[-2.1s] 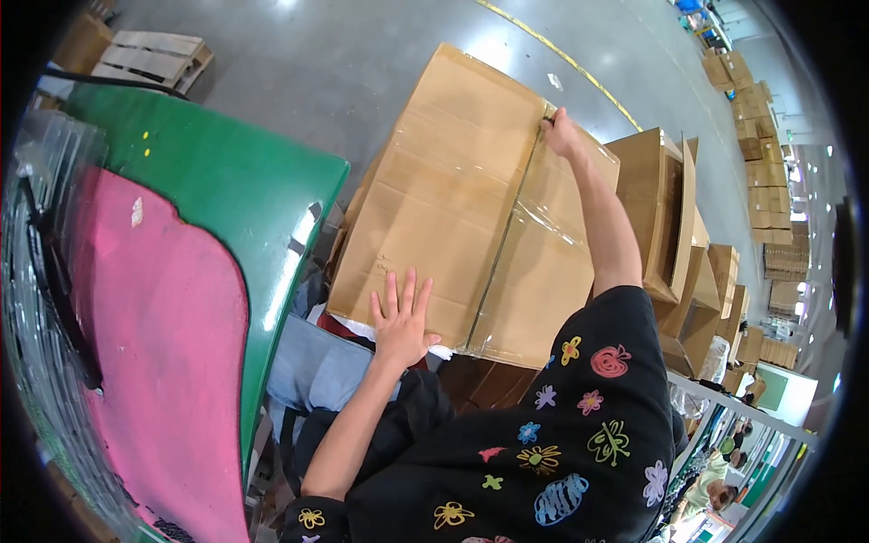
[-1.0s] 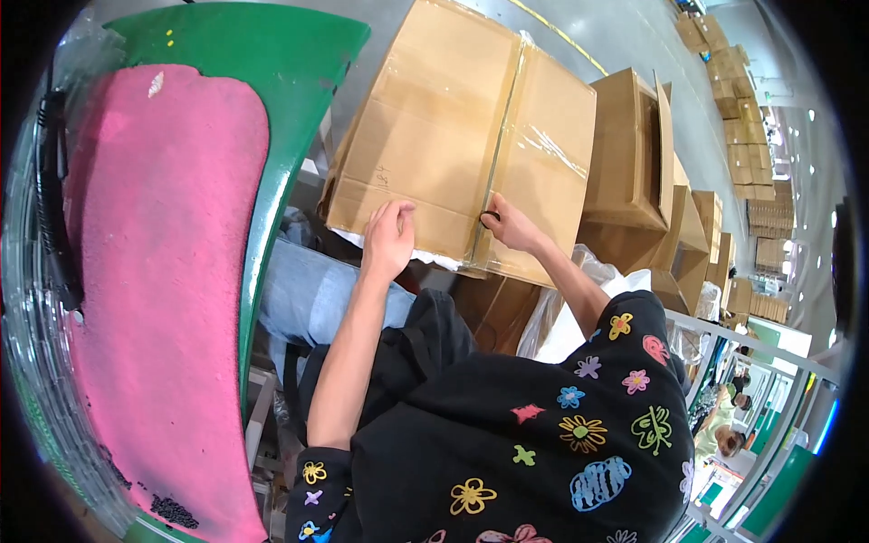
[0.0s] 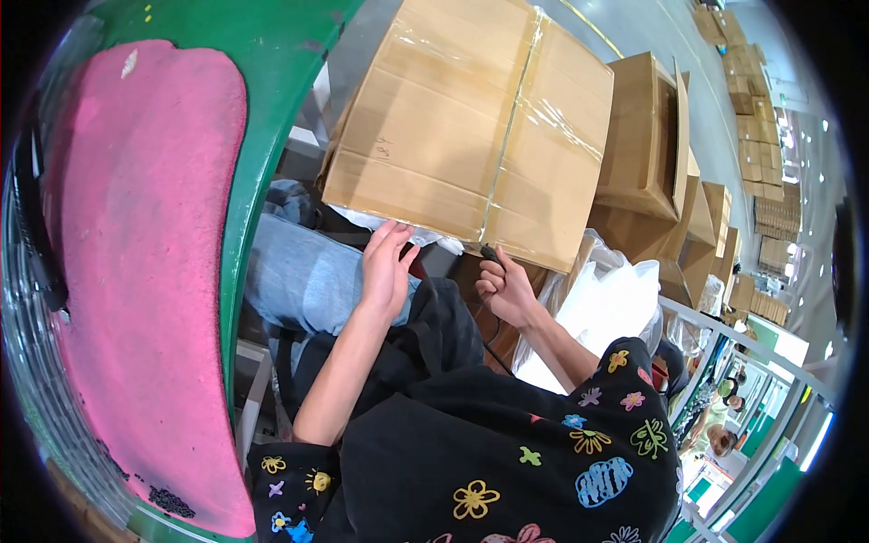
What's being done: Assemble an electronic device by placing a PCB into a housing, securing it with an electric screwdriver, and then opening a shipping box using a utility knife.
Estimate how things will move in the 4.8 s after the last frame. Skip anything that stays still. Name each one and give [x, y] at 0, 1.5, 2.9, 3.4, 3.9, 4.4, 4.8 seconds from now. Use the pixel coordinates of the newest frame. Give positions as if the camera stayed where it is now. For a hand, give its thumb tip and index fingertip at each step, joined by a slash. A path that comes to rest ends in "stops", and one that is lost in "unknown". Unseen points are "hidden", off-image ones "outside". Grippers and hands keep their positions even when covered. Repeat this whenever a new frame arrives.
small black utility knife: [490, 254] [482, 265] [482, 254] [537, 242] [536, 236] [583, 78] [551, 8]
left hand: [397, 230]/[399, 219] [400, 239]/[410, 205] [400, 246]/[404, 206] [400, 248]/[400, 207] [403, 241]/[403, 206] [512, 269]/[516, 246] [498, 231]/[504, 191]
right hand: [500, 245]/[498, 262] [489, 255]/[478, 269] [495, 247]/[482, 251] [532, 244]/[528, 246] [533, 244]/[537, 229] [581, 82]/[583, 74] [555, 12]/[551, 4]

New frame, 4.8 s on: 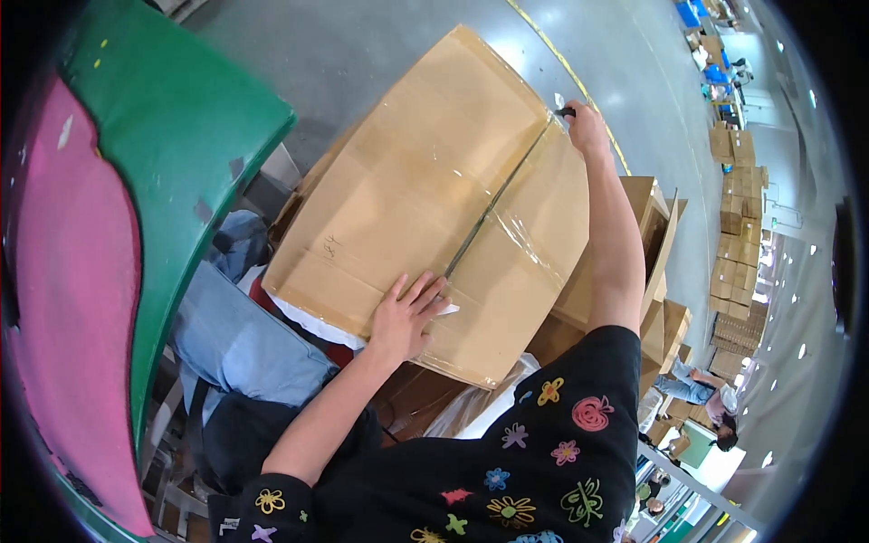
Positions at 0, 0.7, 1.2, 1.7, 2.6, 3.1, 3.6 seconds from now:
large taped cardboard box: [432, 217] [432, 217] [444, 223] [443, 236] [428, 241] [441, 238] [438, 232]
small black utility knife: [566, 111] [546, 166] [479, 239] [498, 260] [542, 207] [594, 137] [584, 137]
left hand: [429, 335]/[447, 298] [434, 337]/[450, 293] [407, 312]/[406, 266] [397, 307]/[391, 255] [451, 339]/[437, 313] [447, 347]/[430, 343] [447, 352]/[431, 346]
right hand: [568, 116]/[568, 106] [541, 175]/[550, 166] [479, 250]/[487, 239] [489, 261]/[501, 257] [520, 203]/[530, 216] [596, 136]/[594, 129] [584, 133]/[577, 124]

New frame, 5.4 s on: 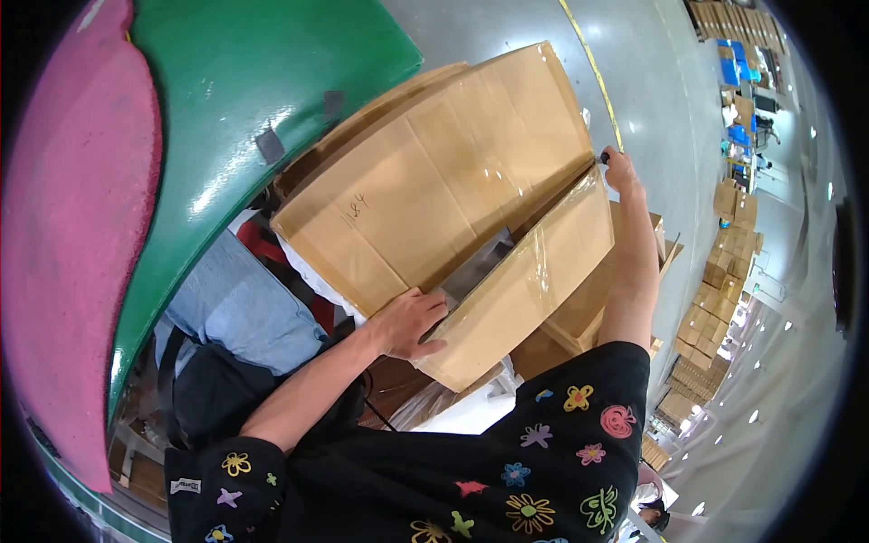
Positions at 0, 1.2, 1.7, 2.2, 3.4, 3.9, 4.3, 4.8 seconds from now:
large taped cardboard box: [445, 220] [461, 223] [501, 247] [481, 219] [495, 227] [497, 208] [494, 208] [494, 199]
small black utility knife: [604, 157] [560, 350] [482, 348] [480, 356] [503, 352] [500, 246] [540, 265] [464, 247]
left hand: [442, 344]/[439, 319] [426, 288]/[450, 266] [268, 231]/[266, 196] [246, 197]/[255, 196] [360, 220]/[372, 252] [315, 237]/[315, 247] [304, 220]/[307, 230] [304, 227]/[306, 235]
right hand: [611, 166]/[601, 153] [551, 346]/[566, 338] [485, 348]/[500, 338] [473, 354]/[501, 340] [497, 342]/[515, 340] [491, 238]/[511, 236] [520, 255]/[520, 267] [460, 245]/[482, 236]

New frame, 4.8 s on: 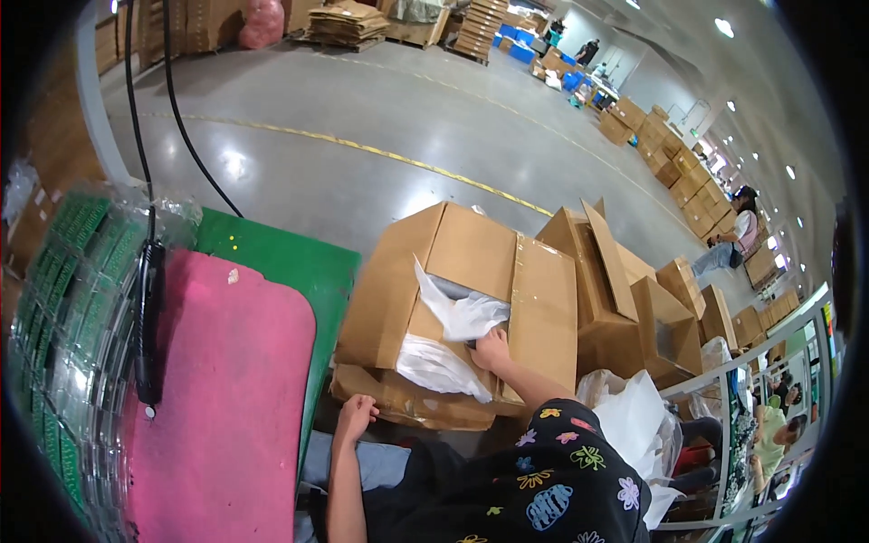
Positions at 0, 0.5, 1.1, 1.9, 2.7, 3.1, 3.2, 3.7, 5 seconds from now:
large taped cardboard box: [464, 305] [463, 305] [481, 322] [482, 335] [448, 326] [464, 322] [444, 324] [450, 318] [450, 328]
small black utility knife: [474, 345] [476, 302] [513, 381] hidden [542, 392] [542, 392] [525, 402] [467, 356] [449, 393]
left hand: [369, 396]/[375, 403] [369, 394]/[373, 401] [456, 428]/[427, 398] [449, 441]/[432, 417] [357, 381]/[331, 385] [378, 387]/[349, 392] [385, 391]/[364, 388] [378, 380]/[369, 378] [373, 368]/[378, 368]
right hand: [470, 345]/[478, 330] [473, 306]/[486, 301] [495, 378]/[498, 384] [583, 402]/[578, 408] [536, 391]/[539, 398] [536, 385]/[547, 395] [524, 397]/[535, 406] [471, 361]/[476, 354] [454, 398]/[454, 386]

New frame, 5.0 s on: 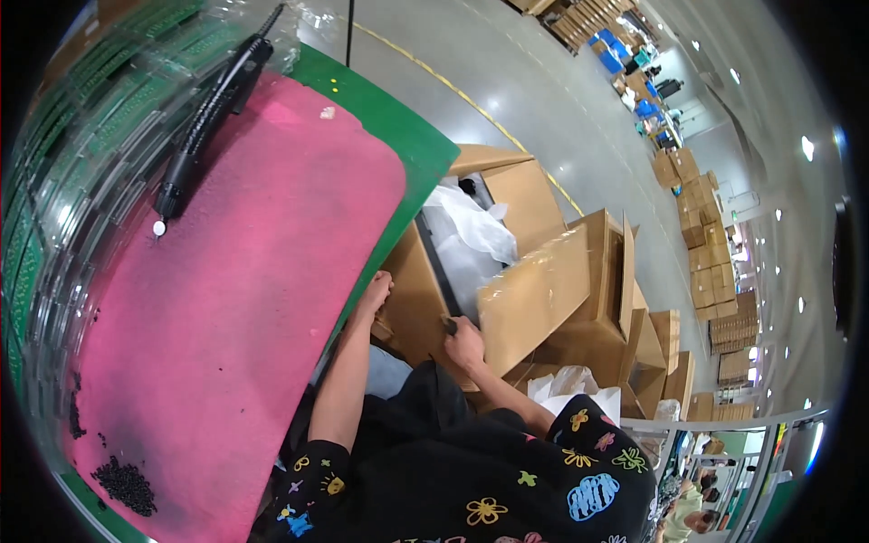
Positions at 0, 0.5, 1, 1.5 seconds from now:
small black utility knife: [449, 326] [521, 376] [549, 330] [581, 311]
left hand: [387, 275]/[390, 278] [382, 278]/[385, 278] [375, 285]/[377, 288] [375, 293]/[374, 296]
right hand: [453, 332]/[457, 322] [508, 374]/[529, 359] [534, 321]/[535, 318] [577, 300]/[588, 298]

